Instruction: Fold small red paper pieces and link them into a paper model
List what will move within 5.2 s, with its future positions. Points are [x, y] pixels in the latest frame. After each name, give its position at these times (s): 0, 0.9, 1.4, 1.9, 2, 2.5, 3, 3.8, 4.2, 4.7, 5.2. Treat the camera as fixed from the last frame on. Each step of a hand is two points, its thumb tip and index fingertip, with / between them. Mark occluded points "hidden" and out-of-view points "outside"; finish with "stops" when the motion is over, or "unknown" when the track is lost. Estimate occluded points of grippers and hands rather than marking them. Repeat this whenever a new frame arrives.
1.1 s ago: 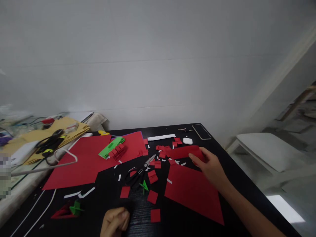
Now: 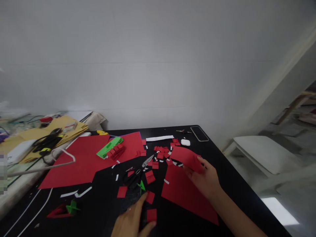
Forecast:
long red paper strip: [187, 158] [175, 152] [181, 162] [175, 167] [175, 169] [164, 182] [166, 183] [176, 187] [176, 194] stops
small folded green paper piece: [141, 186] [141, 186] [141, 186] [141, 186] [141, 186] hidden hidden [146, 186] [144, 178] [150, 177] [152, 175]
small folded red paper square: [150, 197] [158, 183] hidden hidden hidden hidden hidden hidden hidden hidden hidden
left hand: [152, 219]/[150, 195] [156, 189]/[160, 185] [127, 176]/[123, 178] [125, 192]/[118, 198] [129, 184]/[121, 190] [155, 167]/[157, 171] [161, 185]/[159, 189] [143, 191]/[147, 183] [143, 177]/[144, 177] [153, 176]/[153, 176] [151, 174]/[151, 171]
right hand: [195, 158]/[195, 157] [189, 151]/[186, 150] [190, 157]/[185, 156] [187, 157]/[180, 158] [187, 157]/[179, 158] [179, 160]/[167, 167] [182, 161]/[174, 170] [183, 172]/[182, 171] stops

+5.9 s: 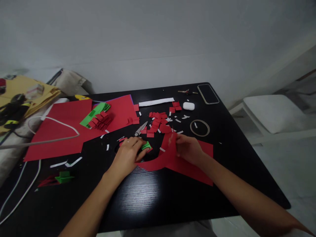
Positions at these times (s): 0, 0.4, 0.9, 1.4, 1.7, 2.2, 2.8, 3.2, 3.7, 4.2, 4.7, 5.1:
long red paper strip: [163, 158] [162, 162] [161, 162] [155, 172] [149, 178] [155, 184] [143, 175] [144, 184] [144, 180] [145, 182] [148, 187] [151, 190]
small folded green paper piece: [146, 146] [150, 145] [152, 150] [146, 138] stops
left hand: [148, 148]/[147, 145] [149, 148]/[148, 147] [154, 153]/[151, 150] [147, 146]/[148, 147] [148, 145]/[150, 156] [157, 153]/[154, 158] [151, 147]/[162, 167] [162, 157]/[166, 186] [163, 163]/[165, 167] [166, 167]/[163, 173] [161, 156]/[159, 161] [160, 154]/[158, 161]
right hand: [177, 142]/[174, 141] [175, 146]/[172, 144] [174, 147]/[173, 145] [162, 154]/[162, 153] [158, 158]/[160, 152] [158, 154]/[162, 157] [160, 156]/[163, 152] [159, 170]/[159, 161] [164, 151]/[160, 148] [160, 155]/[161, 148] [160, 155]/[158, 151] [160, 156]/[159, 151]

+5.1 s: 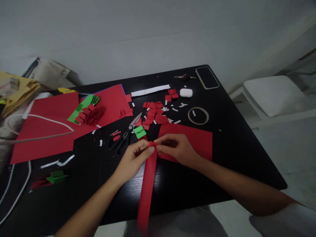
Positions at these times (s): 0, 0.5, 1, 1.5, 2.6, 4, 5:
long red paper strip: [147, 184] [137, 181] [136, 180] [134, 180] [133, 180] [134, 184] [136, 185]
right hand: [156, 149]/[154, 143] [156, 145]/[157, 143] [156, 148]/[157, 144] [155, 149]/[156, 144] [155, 154]/[152, 148] [154, 157]/[153, 152] [155, 152]/[157, 155]

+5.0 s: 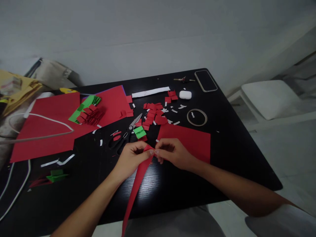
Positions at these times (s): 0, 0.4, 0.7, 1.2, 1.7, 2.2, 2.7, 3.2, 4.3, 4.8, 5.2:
long red paper strip: [136, 184] [142, 181] [141, 179] [144, 182] [146, 167] [150, 135] [159, 170] [170, 173] [173, 174] stops
left hand: [155, 151]/[154, 155] [152, 145]/[151, 155] [154, 146]/[150, 154] [157, 149]/[152, 159] [151, 150]/[148, 156] [136, 142]/[133, 146] [147, 150]/[142, 153] [157, 153]/[152, 160] [154, 152]/[153, 148] [153, 154]/[157, 149] [153, 154]/[156, 149]
right hand: [155, 152]/[157, 155] [157, 152]/[158, 155] [158, 148]/[159, 152] [154, 149]/[157, 151] [162, 135]/[164, 139] [174, 122]/[175, 126] [159, 151]/[157, 145] [155, 151]/[155, 143] [156, 149]/[156, 142] [155, 152]/[153, 145] [156, 152]/[154, 145]

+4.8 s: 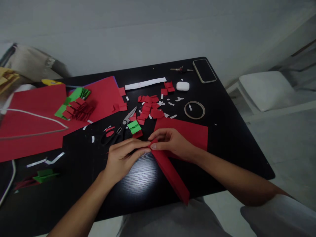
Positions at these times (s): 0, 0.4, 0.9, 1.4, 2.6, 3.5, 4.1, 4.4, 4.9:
long red paper strip: [170, 170] [170, 170] [170, 170] [170, 172] [166, 170] [152, 156] [149, 150] [151, 147] [152, 147]
left hand: [149, 150]/[152, 145] [148, 150]/[152, 144] [149, 150]/[152, 145] [148, 145]/[146, 153] [145, 146]/[143, 152] [130, 132]/[130, 140] [145, 139]/[141, 149] [148, 144]/[144, 153] [149, 145]/[146, 153]
right hand: [150, 148]/[149, 140] [151, 148]/[149, 140] [150, 148]/[149, 140] [149, 150]/[149, 142] [149, 149]/[152, 152] [151, 150]/[154, 152] [147, 151]/[152, 152] [149, 147]/[153, 148] [150, 145]/[152, 146]

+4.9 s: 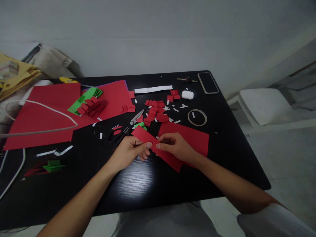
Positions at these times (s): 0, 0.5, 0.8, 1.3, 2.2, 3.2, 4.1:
long red paper strip: [157, 147] [156, 146] [155, 146] [152, 143] [153, 144] [135, 137] [146, 143]
left hand: [154, 145]/[150, 153] [153, 144]/[149, 152] [152, 143]/[148, 151] [148, 140]/[144, 148] [148, 141]/[144, 149] [138, 131]/[136, 130] [135, 128]/[133, 129]

